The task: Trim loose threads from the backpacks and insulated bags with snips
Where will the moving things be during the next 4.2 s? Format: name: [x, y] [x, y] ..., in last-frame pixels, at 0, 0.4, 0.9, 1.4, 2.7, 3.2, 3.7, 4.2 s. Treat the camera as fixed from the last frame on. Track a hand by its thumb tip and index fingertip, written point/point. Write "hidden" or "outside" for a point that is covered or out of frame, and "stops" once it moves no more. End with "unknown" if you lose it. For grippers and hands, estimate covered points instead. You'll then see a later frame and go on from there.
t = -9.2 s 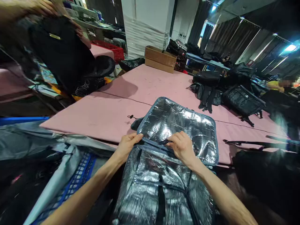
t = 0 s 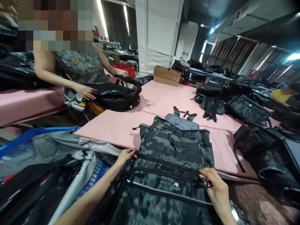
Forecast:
camouflage insulated backpack: [171, 175] [170, 170] [169, 164] [167, 158] [179, 157] stops
black thread snips: [206, 182] [194, 160] [155, 144] [206, 151] [218, 144] [217, 143] [205, 135] [208, 137]
right hand: [204, 176]/[199, 172] [188, 160]/[188, 152] [155, 146]/[157, 142] [201, 152]/[201, 150] [215, 144]/[215, 143] [213, 142]/[213, 140] [204, 136]/[204, 135] [207, 138]/[207, 137]

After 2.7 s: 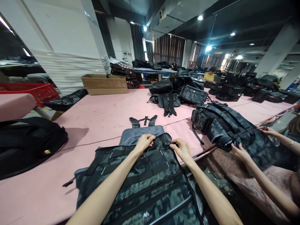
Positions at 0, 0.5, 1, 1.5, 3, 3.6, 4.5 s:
black thread snips: [174, 144] [173, 143] [161, 140] [164, 142] [164, 141] [160, 138] [171, 145]
left hand: [156, 137]/[156, 140] [161, 142]/[157, 145] [159, 139]/[153, 144] [159, 138]/[152, 144] [152, 141]/[156, 141] [152, 140]/[154, 141] [158, 145]/[158, 147]
right hand: [172, 146]/[172, 143] [170, 144]/[170, 142] [160, 142]/[161, 141] [163, 143]/[164, 142] [164, 142]/[164, 141] [160, 140]/[161, 139] [170, 145]/[169, 144]

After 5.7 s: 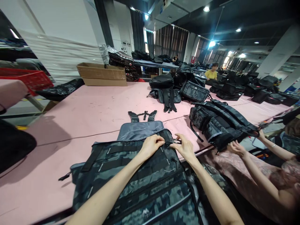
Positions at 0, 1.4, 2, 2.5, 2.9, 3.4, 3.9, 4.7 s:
black thread snips: [176, 142] [183, 130] [176, 133] [173, 136] [171, 137] [178, 132] [172, 138] [174, 139]
left hand: [163, 142]/[164, 142] [160, 136]/[163, 133] [165, 137]/[166, 136] [165, 137]/[166, 136] [165, 137]/[165, 137] stops
right hand: [173, 143]/[174, 136] [173, 130]/[175, 135] [170, 136]/[173, 131] [172, 138]/[174, 135] [172, 138]/[173, 136] [177, 132]/[174, 134] [175, 140]/[174, 139] [175, 140]/[176, 140]

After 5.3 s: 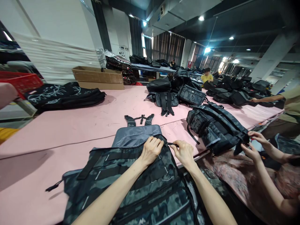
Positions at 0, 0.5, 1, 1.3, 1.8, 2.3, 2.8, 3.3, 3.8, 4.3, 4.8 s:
camouflage insulated backpack: [130, 186] [132, 186] [130, 185] [130, 185] [130, 186] [130, 186] [134, 192] [131, 203] [126, 204] [120, 201] [123, 198]
black thread snips: [172, 144] [175, 143] [174, 142] [170, 142] [174, 141] [174, 144] [174, 142] [180, 141] [81, 179] [118, 143] [115, 149]
left hand: [162, 143]/[164, 143] [162, 143]/[163, 144] [163, 142]/[162, 145] [163, 143]/[162, 145] [160, 138]/[159, 138] [163, 150]/[165, 150] [171, 155]/[172, 144] [95, 174]/[98, 162] [74, 186]/[83, 171] [76, 173]/[80, 158] [103, 157]/[106, 156]
right hand: [172, 145]/[173, 144] [174, 144]/[173, 145] [174, 143]/[174, 141] [170, 142]/[170, 141] [170, 144]/[170, 142] [168, 148]/[167, 149] [168, 145]/[170, 148] [171, 144]/[172, 141] [90, 178]/[78, 176] [100, 151]/[109, 150] [108, 154]/[114, 147]

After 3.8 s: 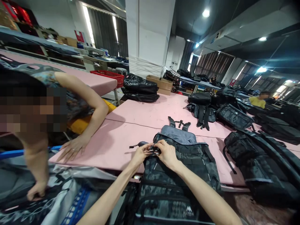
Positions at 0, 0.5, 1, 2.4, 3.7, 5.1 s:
camouflage insulated backpack: [178, 184] [177, 179] [177, 178] [177, 178] [180, 183] [179, 182]
black thread snips: [155, 150] [180, 137] [176, 140] [176, 141] [174, 143] [170, 147]
left hand: [154, 152]/[155, 146] [157, 145]/[158, 137] [169, 143]/[169, 143] [169, 143]/[168, 143] [166, 145]/[163, 145] [166, 147]/[164, 147]
right hand: [159, 152]/[154, 147] [171, 138]/[171, 139] [172, 142]/[175, 139] [177, 143]/[177, 142] [167, 146]/[168, 148] [171, 147]/[171, 145]

